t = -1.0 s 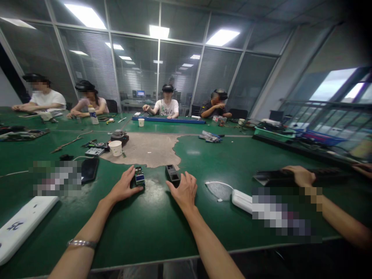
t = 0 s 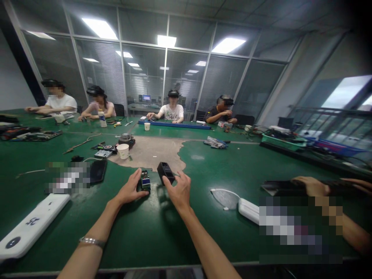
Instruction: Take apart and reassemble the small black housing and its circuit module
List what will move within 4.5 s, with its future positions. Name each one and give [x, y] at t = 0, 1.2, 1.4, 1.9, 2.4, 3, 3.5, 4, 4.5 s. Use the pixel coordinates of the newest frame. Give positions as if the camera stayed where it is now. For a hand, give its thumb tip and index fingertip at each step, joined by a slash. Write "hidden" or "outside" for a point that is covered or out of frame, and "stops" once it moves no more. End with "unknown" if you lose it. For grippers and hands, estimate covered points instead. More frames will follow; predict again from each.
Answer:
small black housing: [166, 173] [145, 176] [145, 176] [151, 166] [175, 177] [173, 179] [162, 174] [147, 174] [144, 174]
right hand: [165, 177]/[171, 178] [141, 184]/[149, 182] [141, 183]/[149, 182] [150, 170]/[156, 170] [173, 182]/[178, 182] [172, 185]/[179, 184] [163, 177]/[168, 176] [145, 175]/[153, 176] [141, 179]/[151, 178]

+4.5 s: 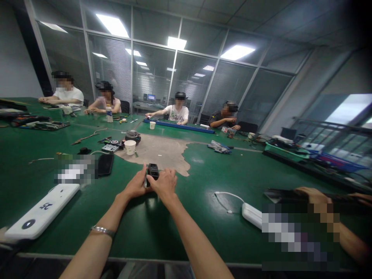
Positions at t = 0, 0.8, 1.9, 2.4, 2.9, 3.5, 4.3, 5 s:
small black housing: [153, 171] [152, 174] [178, 178] [178, 179] [166, 172] [159, 166] [154, 173] [154, 172]
right hand: [150, 175]/[159, 176] [149, 180]/[157, 179] [175, 184]/[184, 184] [176, 185]/[183, 185] [166, 175]/[170, 176] [158, 167]/[162, 169] [151, 179]/[160, 179] [150, 176]/[158, 177]

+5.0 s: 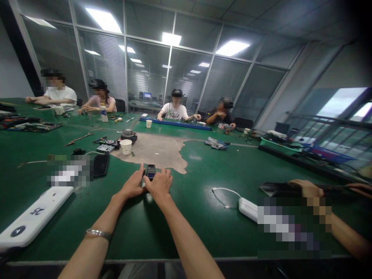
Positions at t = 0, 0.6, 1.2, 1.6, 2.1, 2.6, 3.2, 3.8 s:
small black housing: [151, 171] [174, 171] [177, 176] [177, 176] [171, 173] [153, 168] [151, 167] [151, 170]
right hand: [147, 175]/[155, 175] [174, 173]/[178, 175] [172, 182]/[183, 180] [175, 182]/[181, 182] [171, 178]/[175, 178] [152, 170]/[158, 171] [147, 173]/[156, 172] [147, 174]/[156, 173]

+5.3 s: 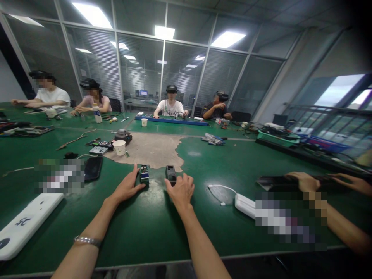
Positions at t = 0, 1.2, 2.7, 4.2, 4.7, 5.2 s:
small black housing: [171, 174] [150, 167] [143, 172] [170, 175] [170, 176] [151, 165]
right hand: [168, 179]/[177, 180] [149, 169]/[156, 170] [140, 176]/[150, 175] [166, 182]/[176, 179] [169, 180]/[174, 180] [150, 168]/[155, 169]

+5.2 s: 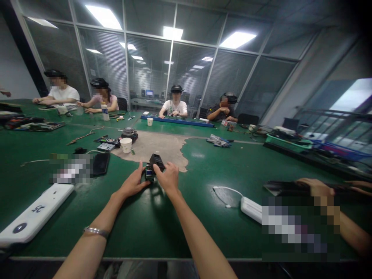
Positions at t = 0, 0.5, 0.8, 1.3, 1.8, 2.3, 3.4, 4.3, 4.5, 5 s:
small black housing: [157, 163] [151, 166] [149, 170] [149, 170] [150, 164] [179, 172] [175, 174] [153, 165] [151, 165] [149, 169]
right hand: [156, 166]/[161, 167] [147, 169]/[156, 170] [146, 175]/[155, 175] [145, 174]/[155, 174] [148, 168]/[156, 168] [178, 175]/[183, 175] [173, 180]/[179, 179] [151, 168]/[157, 169] [148, 168]/[156, 169] [145, 174]/[154, 173]

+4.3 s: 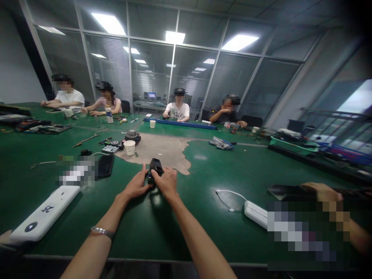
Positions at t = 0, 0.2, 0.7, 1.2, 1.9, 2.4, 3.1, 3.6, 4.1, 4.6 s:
small black housing: [156, 167] [155, 168] [152, 171] [152, 172] [173, 163] [178, 176] [173, 170] [154, 169] [153, 172] [165, 163]
left hand: [152, 185]/[146, 163] [152, 186]/[146, 163] [151, 188]/[146, 163] [151, 187]/[143, 162] [154, 186]/[143, 161] [154, 185]/[143, 162] [153, 185]/[144, 162] [153, 185]/[145, 162] [149, 185]/[149, 168] [154, 187]/[150, 170]
right hand: [154, 170]/[160, 172] [152, 171]/[159, 172] [148, 177]/[157, 175] [148, 177]/[157, 176] [171, 166]/[175, 169] [176, 182]/[182, 182] [171, 175]/[177, 174] [150, 172]/[158, 172] [148, 179]/[158, 178] [163, 167]/[168, 169]

